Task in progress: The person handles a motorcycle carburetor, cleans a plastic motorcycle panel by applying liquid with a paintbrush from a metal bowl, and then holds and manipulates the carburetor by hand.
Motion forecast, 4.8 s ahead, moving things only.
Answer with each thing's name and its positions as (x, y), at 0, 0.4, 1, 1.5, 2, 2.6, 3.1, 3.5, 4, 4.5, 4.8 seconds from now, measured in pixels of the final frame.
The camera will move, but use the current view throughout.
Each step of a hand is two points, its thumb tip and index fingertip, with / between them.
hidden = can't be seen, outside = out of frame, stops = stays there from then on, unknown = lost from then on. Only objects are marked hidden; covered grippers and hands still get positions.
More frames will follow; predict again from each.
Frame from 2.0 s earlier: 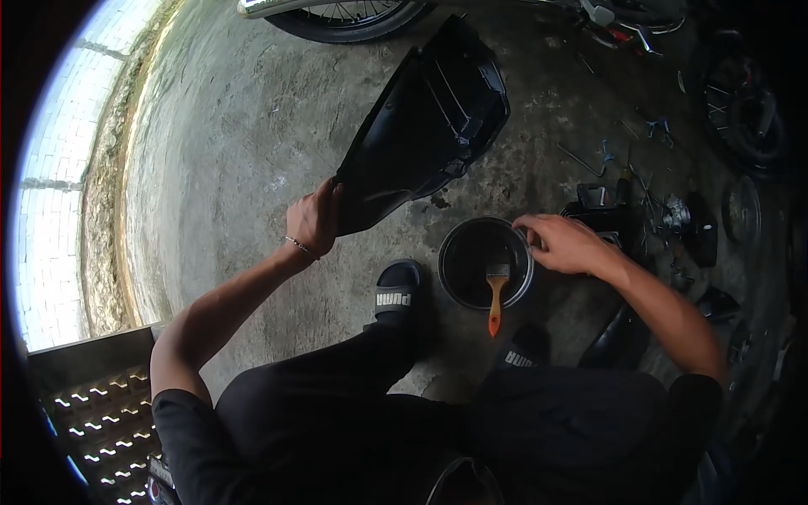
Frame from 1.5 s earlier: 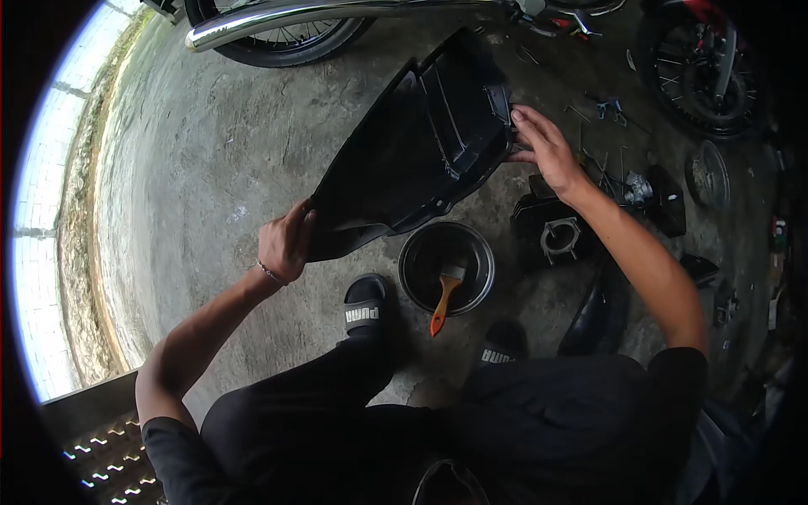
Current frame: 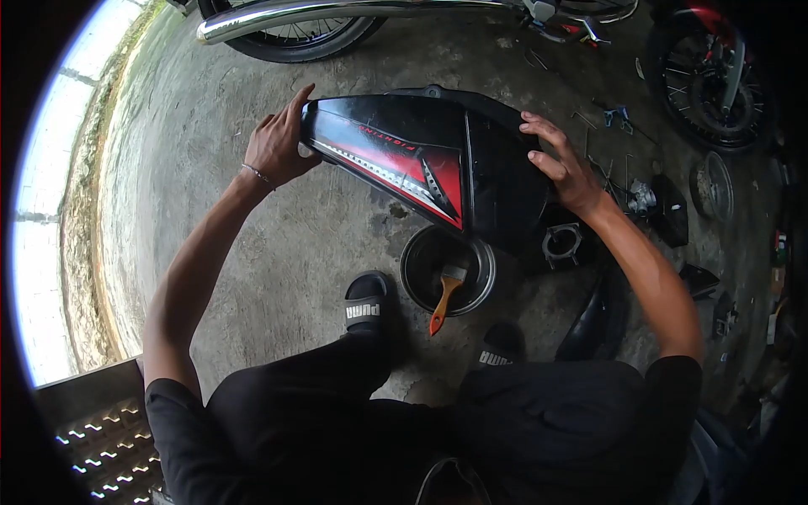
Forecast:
black side panel with red decal: (429, 158) (441, 160) (422, 137) (447, 122) (521, 139) (663, 234) (640, 360) (633, 371) (639, 347) (626, 337) (630, 336)
left hand: (311, 151)/(309, 89) (326, 173)/(325, 122) (320, 155)/(304, 110) (342, 146)/(327, 104) (417, 142)/(421, 94) (514, 129)/(533, 105) (459, 137)/(460, 140) (440, 141)/(453, 141) (394, 134)/(407, 133) (380, 133)/(388, 133) (378, 136)/(383, 136)
right hand: (528, 164)/(528, 151) (539, 149)/(542, 124) (531, 145)/(530, 128) (545, 123)/(541, 124) (628, 167)/(619, 171) (705, 308)/(716, 297) (624, 392)/(641, 401) (602, 400)/(615, 406) (600, 389)/(612, 395) (585, 383)/(594, 387) (589, 378)/(597, 383)

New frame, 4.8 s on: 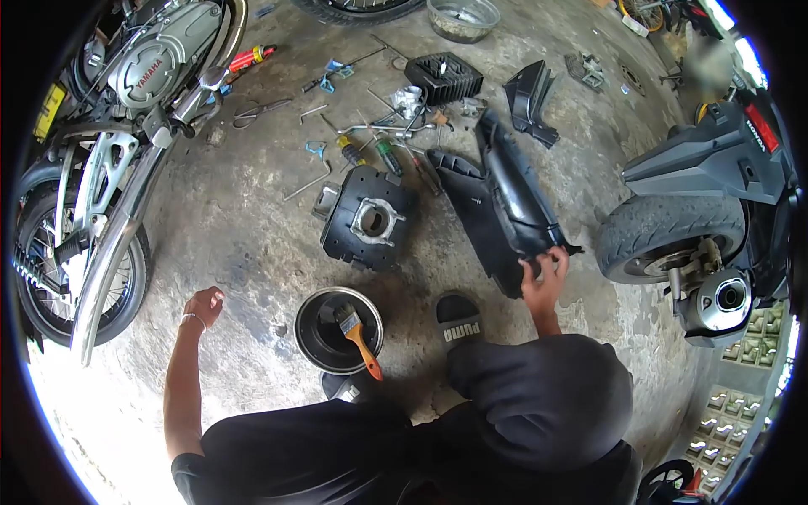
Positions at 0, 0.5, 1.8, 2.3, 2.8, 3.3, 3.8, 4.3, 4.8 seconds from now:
black side panel with red decal: (520, 192) (545, 203) (494, 213) (494, 213) (546, 198) (568, 214) (504, 282) stops
plain black plastic panel: (476, 218) (476, 218) (476, 218) (504, 283) (526, 253) (542, 243) hidden hidden hidden
left hand: (216, 304)/(219, 299) (215, 311)/(217, 307) (216, 312)/(219, 310) (218, 312)/(220, 311) (217, 317)/(219, 315) (218, 316)/(219, 313) (219, 321)/(219, 320) (233, 338)/(232, 336) (226, 341)/(227, 340)
right hand: (526, 263)/(535, 258) (543, 264)/(552, 261) (540, 284)/(549, 275) (521, 284)/(515, 281) (541, 274)/(536, 270) (548, 269)/(542, 266) (476, 232)/(476, 253) (404, 114)/(424, 97) (403, 94)/(419, 84)

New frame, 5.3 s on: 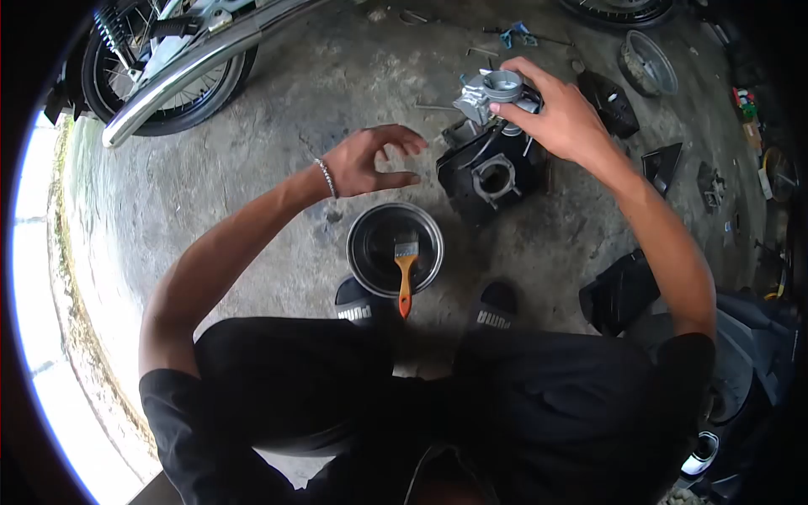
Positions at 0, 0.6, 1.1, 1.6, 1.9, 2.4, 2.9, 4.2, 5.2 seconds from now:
silver carburetor with black hoses: (490, 97) (381, 190) (374, 201) (376, 198) (383, 218) (396, 210) (391, 213) (409, 207) (403, 210)
left hand: (405, 178)/(415, 151) (402, 237)/(410, 232) (396, 245)/(398, 234) (390, 257)/(391, 226) (384, 264)/(391, 230) (389, 246)/(393, 245) (392, 244)/(393, 239) (376, 195)/(389, 193) (377, 184)/(375, 185)
right hand: (507, 104)/(512, 77) (404, 201)/(379, 170) (401, 214)/(370, 184) (412, 206)/(374, 197) (421, 226)/(382, 218) (432, 223)/(403, 199) (431, 220)/(402, 203) (439, 223)/(425, 171) (433, 224)/(410, 187)

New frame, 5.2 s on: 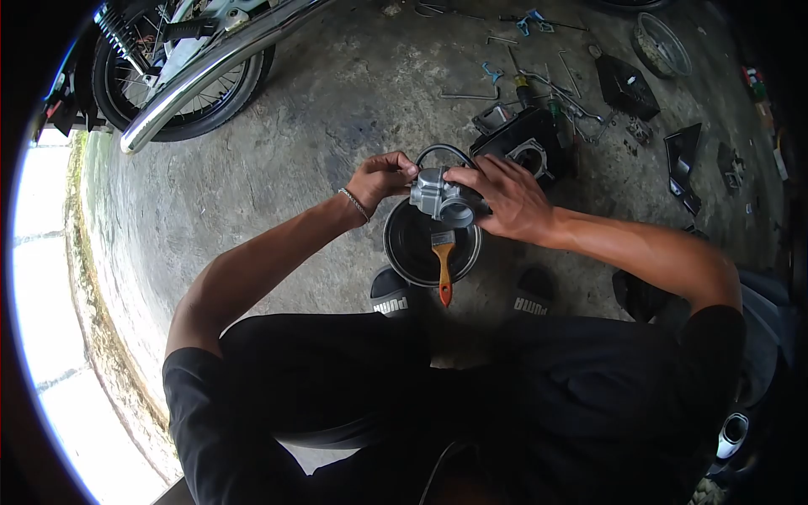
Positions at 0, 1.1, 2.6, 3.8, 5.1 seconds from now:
silver carburetor with black hoses: (442, 197) (383, 152) (404, 187) (395, 194) (386, 188)
left hand: (414, 172)/(412, 173) (388, 178)/(390, 125) (409, 196)/(402, 164) (402, 176)/(391, 184) (356, 181)/(396, 159)
right hand: (472, 210)/(450, 172) (453, 192)/(453, 189) (450, 241)/(443, 233) (456, 250)/(461, 247) (445, 210)/(442, 202)

